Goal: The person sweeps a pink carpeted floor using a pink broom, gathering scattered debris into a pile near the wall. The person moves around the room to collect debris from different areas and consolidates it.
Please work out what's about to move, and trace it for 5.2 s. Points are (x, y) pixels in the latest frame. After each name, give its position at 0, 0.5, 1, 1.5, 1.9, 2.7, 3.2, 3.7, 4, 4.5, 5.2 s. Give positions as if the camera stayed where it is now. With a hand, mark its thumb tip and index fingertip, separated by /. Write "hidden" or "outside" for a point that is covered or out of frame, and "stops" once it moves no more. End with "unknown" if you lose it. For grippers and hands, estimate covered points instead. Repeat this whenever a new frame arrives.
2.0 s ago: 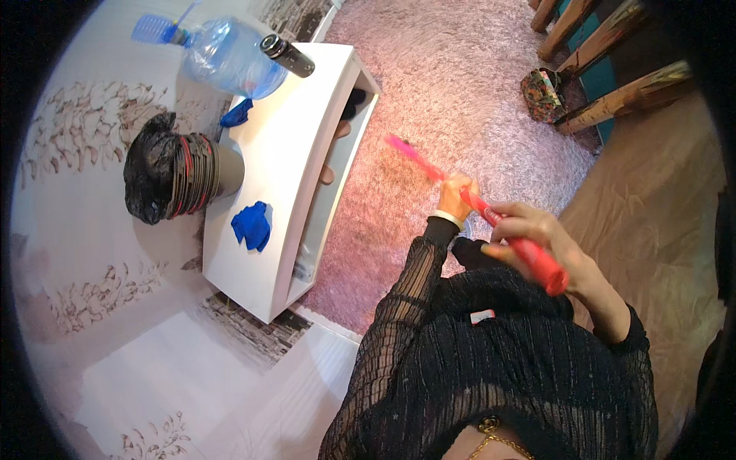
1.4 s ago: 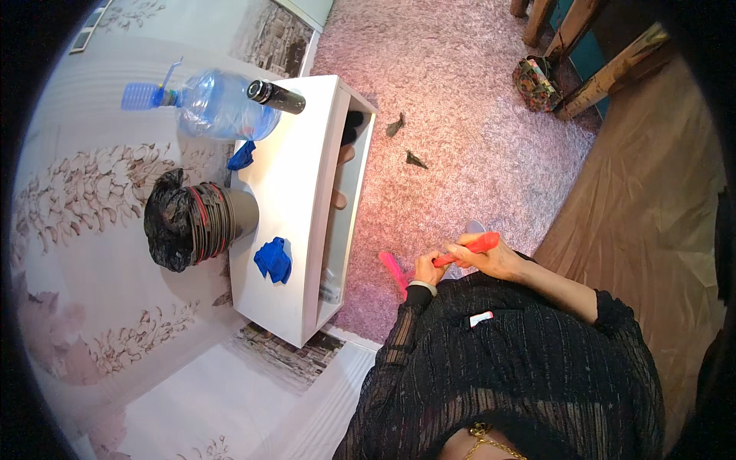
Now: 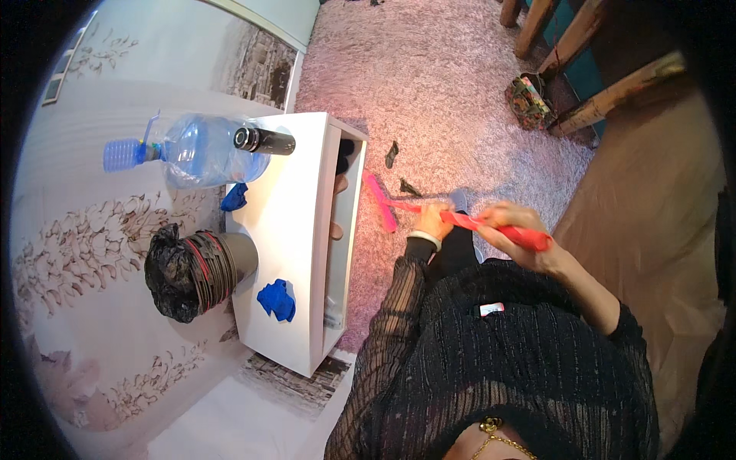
pink broom with red handle: (449, 216) (441, 187) (438, 160) (441, 67) (467, 103) (460, 49) outside outside outside outside outside
left hand: (453, 211)/(446, 216) (453, 191)/(448, 197) (447, 172)/(443, 178) (448, 87)/(444, 91) (469, 133)/(464, 135) (461, 81)/(455, 82) (428, 21)/(427, 30) (420, 13)/(416, 20) (412, 8)/(410, 14) outside outside
right hand: (484, 231)/(487, 231) (459, 175)/(467, 179) (466, 132)/(475, 135) (471, 55)/(475, 51) (503, 67)/(510, 70) (489, 7)/(493, 15) outside outside outside outside outside

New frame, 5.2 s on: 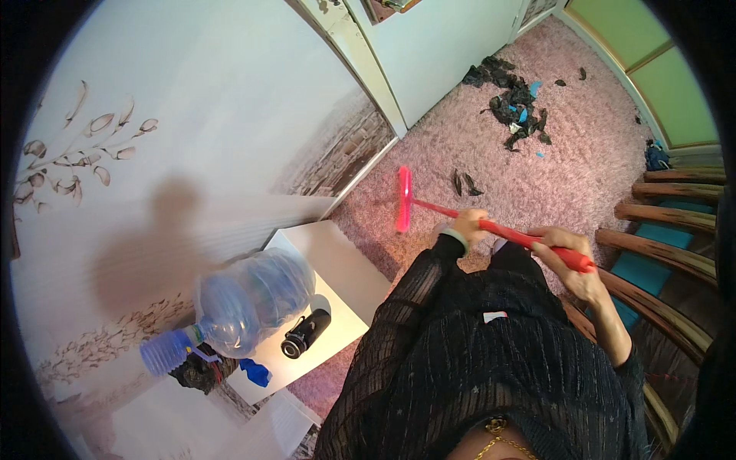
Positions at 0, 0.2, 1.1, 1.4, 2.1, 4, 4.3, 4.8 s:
pink broom with red handle: (483, 224) (483, 224) (457, 221) (432, 226) (440, 235) (450, 231) (476, 220) (467, 220)
left hand: (491, 226)/(476, 228) (491, 234)/(478, 229) (465, 227)/(455, 224) (443, 230)/(433, 229) (445, 241)/(444, 235) (426, 226)/(429, 227) (484, 224)/(470, 218) (464, 217)/(463, 215)
right hand: (535, 250)/(534, 249) (542, 258)/(542, 254) (513, 257)/(512, 248) (460, 237)/(453, 221) (443, 239)/(443, 234) (464, 233)/(459, 228) (513, 238)/(504, 226) (485, 222)/(470, 210)

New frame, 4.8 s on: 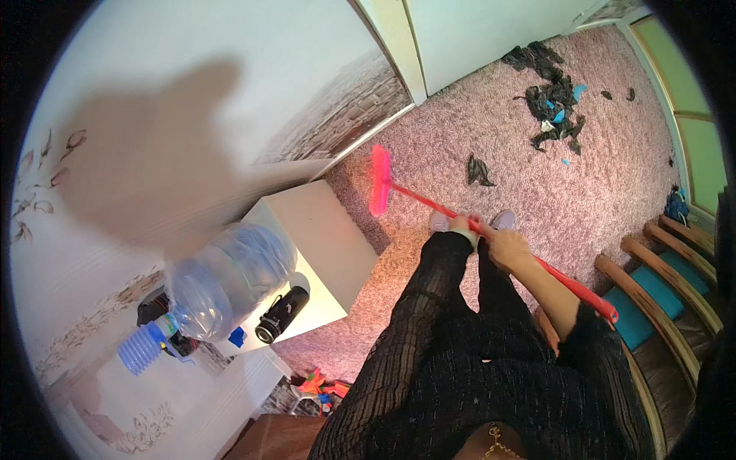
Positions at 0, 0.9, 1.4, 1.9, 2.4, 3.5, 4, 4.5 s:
pink broom with red handle: (474, 225) (510, 227) (445, 228) (508, 227) (530, 241) (544, 271) (555, 242) (529, 259)
left hand: (470, 216)/(469, 213) (507, 216)/(510, 217) (444, 232)/(439, 225) (525, 240)/(505, 224) (547, 252)/(542, 246) (559, 288)/(561, 288) (573, 267)/(560, 251) (528, 248)/(526, 247)
right hand: (494, 243)/(480, 224) (531, 247)/(519, 229) (450, 237)/(439, 223) (541, 268)/(538, 255) (564, 290)/(560, 266) (580, 322)/(579, 295) (584, 311)/(587, 286) (552, 286)/(548, 260)

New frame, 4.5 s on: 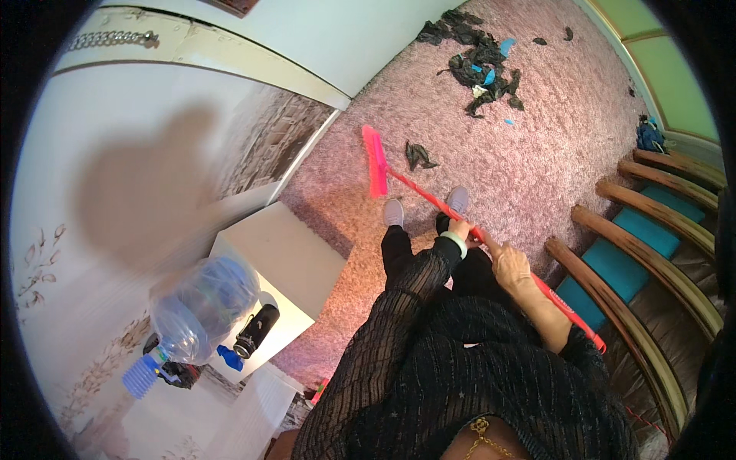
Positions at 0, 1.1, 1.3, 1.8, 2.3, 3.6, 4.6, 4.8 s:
pink broom with red handle: (471, 231) (484, 212) (470, 247) (509, 189) (471, 244) (507, 157) (469, 140) (459, 137)
left hand: (472, 220)/(472, 220) (494, 214)/(487, 205) (470, 243)/(471, 238) (510, 186)/(509, 181) (464, 230)/(470, 235) (496, 145)/(497, 149) (440, 131)/(443, 134) (422, 139)/(424, 137)
right hand: (499, 255)/(487, 229) (521, 261)/(510, 226) (497, 277)/(485, 249) (538, 236)/(531, 201) (488, 264)/(485, 248) (528, 184)/(525, 159) (539, 167)/(529, 135) (570, 156)/(563, 139)

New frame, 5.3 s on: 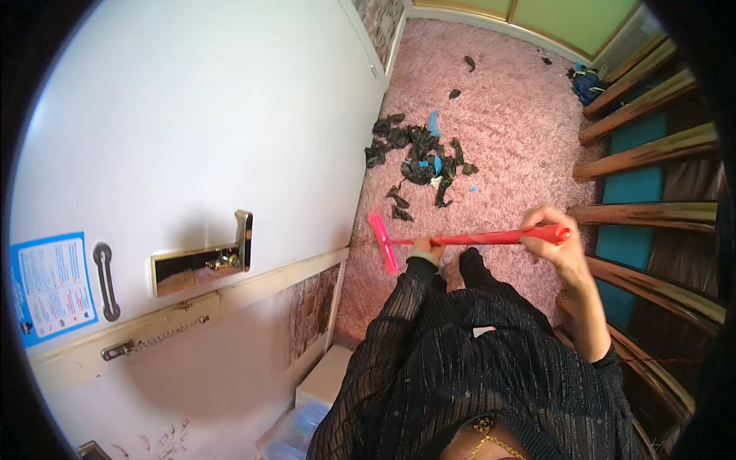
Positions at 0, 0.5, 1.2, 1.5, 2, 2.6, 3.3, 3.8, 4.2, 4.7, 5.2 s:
pink broom with red handle: (451, 240) (483, 225) (475, 250) (512, 224) (495, 210) (480, 236) (493, 224) (489, 212) (482, 240) (532, 199) (540, 225)
pile of black and blue plastic scraps: (420, 154) (420, 152) (459, 143) (472, 132) (456, 132) (460, 143) (478, 130) (464, 131) (470, 119) (475, 116) (499, 108)
left hand: (438, 238)/(436, 239) (463, 210)/(467, 212) (458, 239)/(460, 240) (492, 207)/(493, 212) (485, 198)/(483, 199) (459, 223)/(460, 224) (469, 215)/(471, 215) (470, 197)/(472, 198) (463, 230)/(466, 230) (513, 187)/(516, 188) (521, 218)/(522, 220)
right hand: (528, 242)/(529, 234) (534, 247)/(534, 246) (529, 270)/(526, 270) (571, 262)/(568, 260) (537, 245)/(537, 245) (530, 269)/(530, 264) (559, 261)/(557, 255) (534, 253)/(533, 247) (540, 275)/(538, 270) (580, 264)/(580, 257) (596, 261)/(594, 251)

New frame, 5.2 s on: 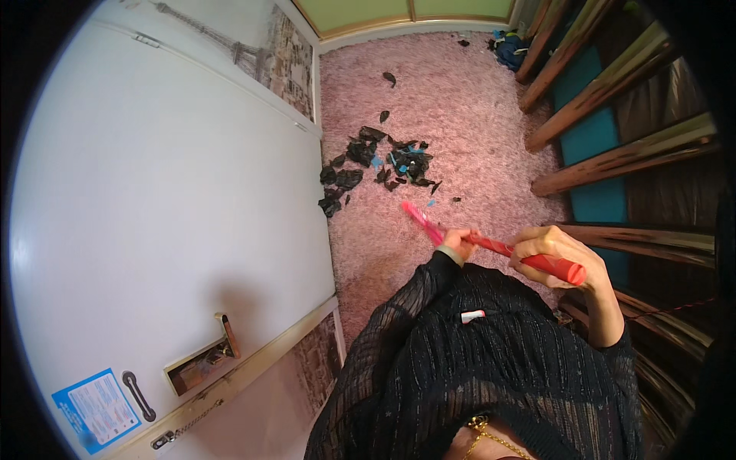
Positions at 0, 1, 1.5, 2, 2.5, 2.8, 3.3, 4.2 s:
pink broom with red handle: (477, 240) (445, 175) (477, 223) (453, 176) (383, 221) (378, 163) (372, 193) (382, 187)
pile of black and blue plastic scraps: (377, 163) (391, 142) (402, 118) (390, 114) (356, 111) (342, 103) (347, 95) (347, 95)
left hand: (470, 229)/(472, 230) (424, 161)/(426, 163) (461, 217)/(464, 216) (432, 165)/(438, 167) (376, 229)/(381, 231) (373, 172)/(375, 173) (370, 210)/(378, 209) (381, 209)/(383, 208)
right hand: (527, 275)/(521, 265) (485, 205)/(483, 198) (537, 241)/(531, 234) (522, 235)/(516, 223) (397, 195)/(398, 195) (396, 146)/(395, 142) (385, 155)/(386, 154) (402, 155)/(402, 154)

